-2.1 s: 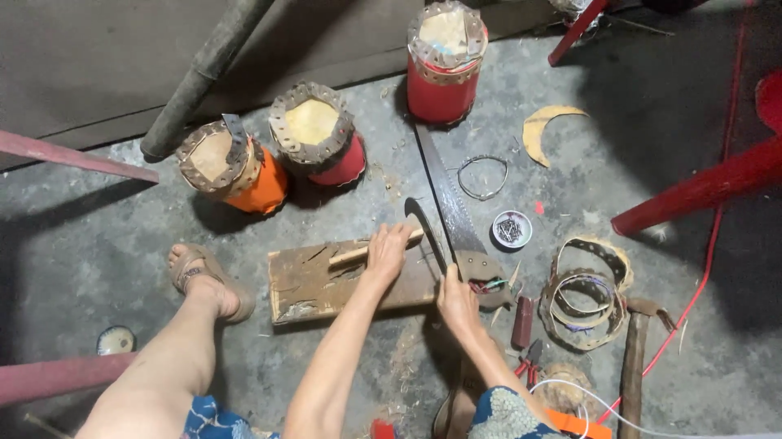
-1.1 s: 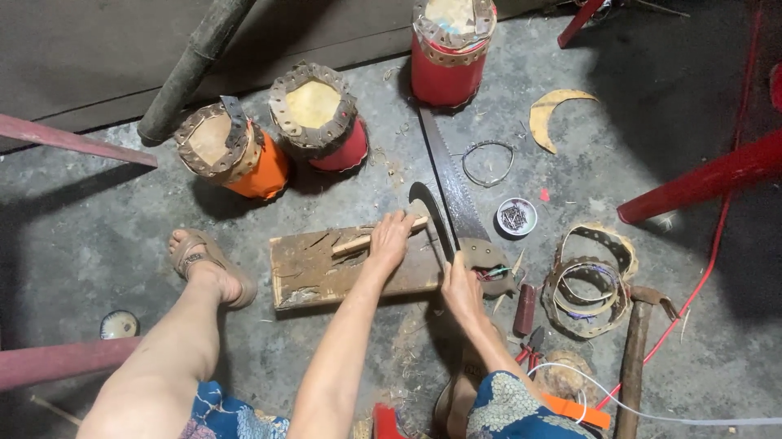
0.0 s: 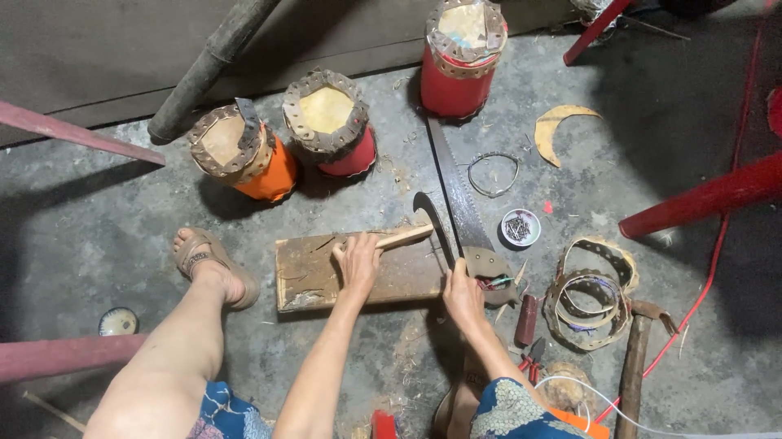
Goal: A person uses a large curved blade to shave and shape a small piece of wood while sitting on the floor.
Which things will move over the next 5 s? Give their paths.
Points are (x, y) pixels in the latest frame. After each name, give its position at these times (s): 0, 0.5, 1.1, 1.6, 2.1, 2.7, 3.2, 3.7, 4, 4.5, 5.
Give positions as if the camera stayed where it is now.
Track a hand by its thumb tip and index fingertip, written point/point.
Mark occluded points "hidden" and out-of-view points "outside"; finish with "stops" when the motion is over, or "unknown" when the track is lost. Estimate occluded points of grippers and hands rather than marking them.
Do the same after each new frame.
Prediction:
large curved billhook blade: (445, 245) (451, 240) (448, 241) (449, 241) (448, 243) (452, 240) (448, 237) (453, 238) (493, 216) (490, 204) (491, 215)
small flat piece of wood: (385, 241) (385, 235) (385, 237) (386, 237) (387, 240) (388, 236) (387, 236) (388, 240) (409, 247) (426, 261) (429, 262)
left hand: (380, 249)/(377, 247) (381, 242)/(378, 240) (380, 246)/(380, 245) (383, 246)/(382, 245) (385, 249)/(382, 246) (383, 243)/(382, 241) (384, 245)/(382, 240) (386, 250)/(381, 250) (404, 266)/(400, 264) (405, 279)/(403, 273) (407, 281)/(408, 276)
right hand: (449, 274)/(456, 267) (451, 270)/(461, 262) (450, 271)/(459, 259) (450, 271)/(458, 262) (451, 271)/(457, 262) (454, 270)/(461, 266) (456, 266)/(463, 253) (451, 264)/(455, 248) (478, 240)/(471, 271) (461, 242)/(463, 246) (462, 243)/(464, 246)

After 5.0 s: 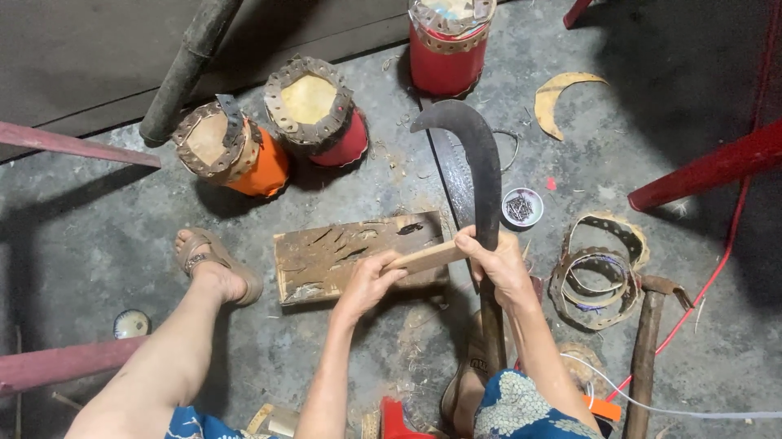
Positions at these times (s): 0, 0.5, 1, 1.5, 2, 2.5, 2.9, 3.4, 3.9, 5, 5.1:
large curved billhook blade: (487, 205) (488, 203) (478, 215) (451, 234) stops
small flat piece of wood: (426, 256) (418, 253) (394, 238) (388, 227) (388, 227) (388, 228) (387, 228) (390, 223) (392, 230) stops
left hand: (406, 276)/(406, 271) (399, 266)/(409, 259) (382, 249)/(391, 240) (379, 235)/(384, 231) (379, 235)/(385, 230) (380, 234)/(386, 230) (380, 236)/(386, 231) (379, 233)/(386, 226) (386, 240)/(389, 235) stops
right hand: (458, 236)/(461, 238) (460, 231)/(458, 237) (476, 252)/(475, 260) (457, 266)/(459, 266) (450, 263)/(454, 259) (450, 262)/(454, 259) (452, 263)/(455, 255) (458, 259)/(464, 252) stops

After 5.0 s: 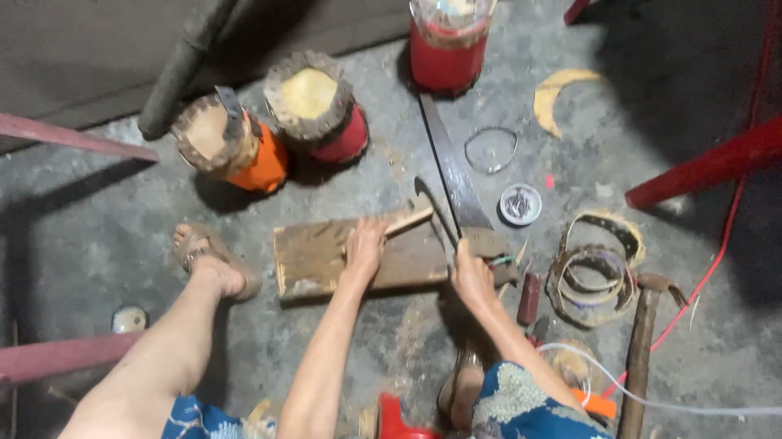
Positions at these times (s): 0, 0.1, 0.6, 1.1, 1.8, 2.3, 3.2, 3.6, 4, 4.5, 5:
large curved billhook blade: (447, 227) (446, 229) (455, 224) (472, 199) (484, 204) (447, 238) (438, 226) (441, 228) (444, 219) (442, 216) (438, 222)
small flat piece of wood: (390, 228) (390, 228) (393, 227) (406, 242) (406, 241) (381, 224) stops
left hand: (382, 237)/(386, 234) (381, 238)/(385, 234) (388, 238)/(390, 233) (393, 259)/(399, 249) (392, 258)/(400, 250) (372, 230)/(379, 225) stops
right hand: (456, 261)/(462, 250) (458, 258)/(461, 248) (457, 255)/(462, 250) (444, 229)/(450, 215) (467, 224)/(466, 247) (451, 270)/(454, 269) (442, 258)/(446, 247) (445, 262)/(451, 248) (445, 253)/(452, 242) (443, 249)/(449, 245) (439, 253)/(445, 245)

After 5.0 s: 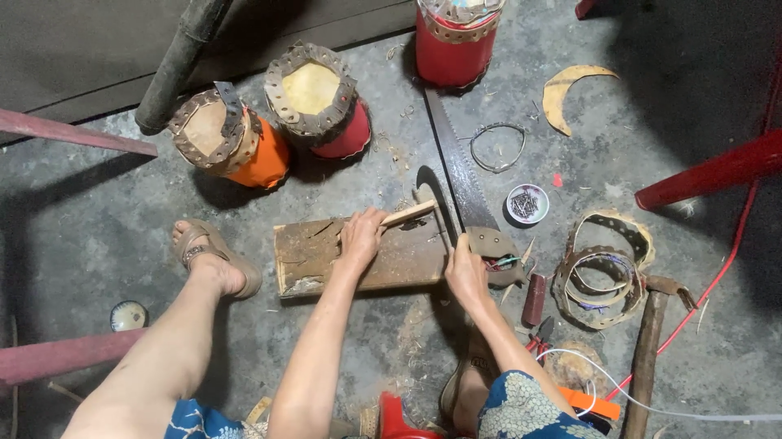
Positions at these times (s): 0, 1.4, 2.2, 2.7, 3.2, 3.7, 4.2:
large curved billhook blade: (448, 221) (452, 220) (480, 223) (498, 210) (561, 219) (556, 240) (539, 245)
small flat piece of wood: (391, 219) (394, 220) (409, 237) (432, 272) (443, 253) (436, 263) (437, 272)
left hand: (384, 226)/(388, 223) (388, 228)/(392, 224) (400, 257)/(403, 245) (431, 290)/(435, 275) (375, 264)/(377, 246) (346, 261)/(356, 241) (367, 300)/(364, 249)
right hand: (449, 253)/(455, 244) (456, 259)/(463, 248) (473, 259)/(481, 251) (466, 250)/(470, 253) (523, 237)/(517, 258) (522, 261)/(520, 285) (513, 264)/(509, 299)

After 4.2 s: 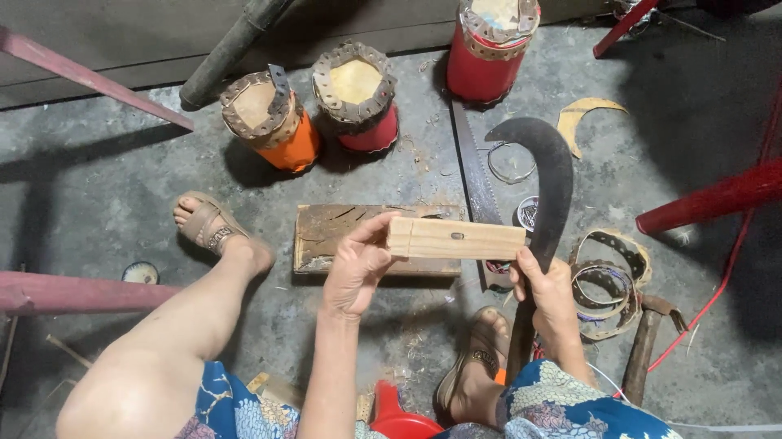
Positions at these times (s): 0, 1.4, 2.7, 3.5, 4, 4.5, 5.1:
large curved billhook blade: (549, 226) (505, 252) (467, 223) (470, 224) (474, 228) (473, 223) (467, 220)
small flat piece of wood: (457, 240) (403, 218) (407, 211) (406, 203) (404, 207) (414, 213) (413, 213)
left hand: (396, 253)/(394, 213) (421, 218)/(425, 213) (419, 214)/(425, 208) (429, 209)/(427, 191) (420, 210)/(420, 203) (424, 216)/(416, 212) (422, 215)/(418, 212)
right hand: (524, 242)/(518, 274) (511, 291)/(503, 286) (467, 253)/(469, 254) (471, 253)/(472, 254) (474, 258)/(475, 259) (473, 253)/(474, 255) (467, 250)/(472, 247)

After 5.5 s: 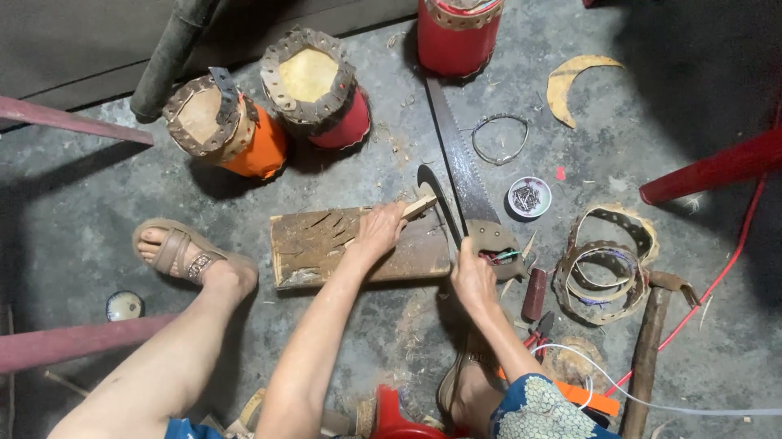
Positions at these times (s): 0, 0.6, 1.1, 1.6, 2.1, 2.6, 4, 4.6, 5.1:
large curved billhook blade: (451, 221) (463, 207) (449, 219) (453, 214) (460, 210) (473, 244) (468, 299) (499, 280) (471, 249)
small flat piece of wood: (392, 219) (392, 221) (393, 220) (392, 221) (394, 221) (390, 230) (389, 240) (392, 240) (407, 229)
left hand: (403, 221)/(399, 218) (403, 222)/(398, 219) (403, 223)/(398, 219) (403, 223)/(397, 218) (404, 223)/(401, 216) (403, 238)/(406, 227) (386, 224)/(392, 212) (400, 243)/(396, 237) (417, 232)/(410, 227)
right hand: (456, 255)/(461, 251) (464, 247)/(475, 236) (456, 254)/(464, 241) (459, 254)/(465, 241) (459, 249)/(469, 238) (472, 284)/(479, 276) (471, 352)/(480, 323) (493, 335)/(490, 333) (479, 293)/(478, 288)

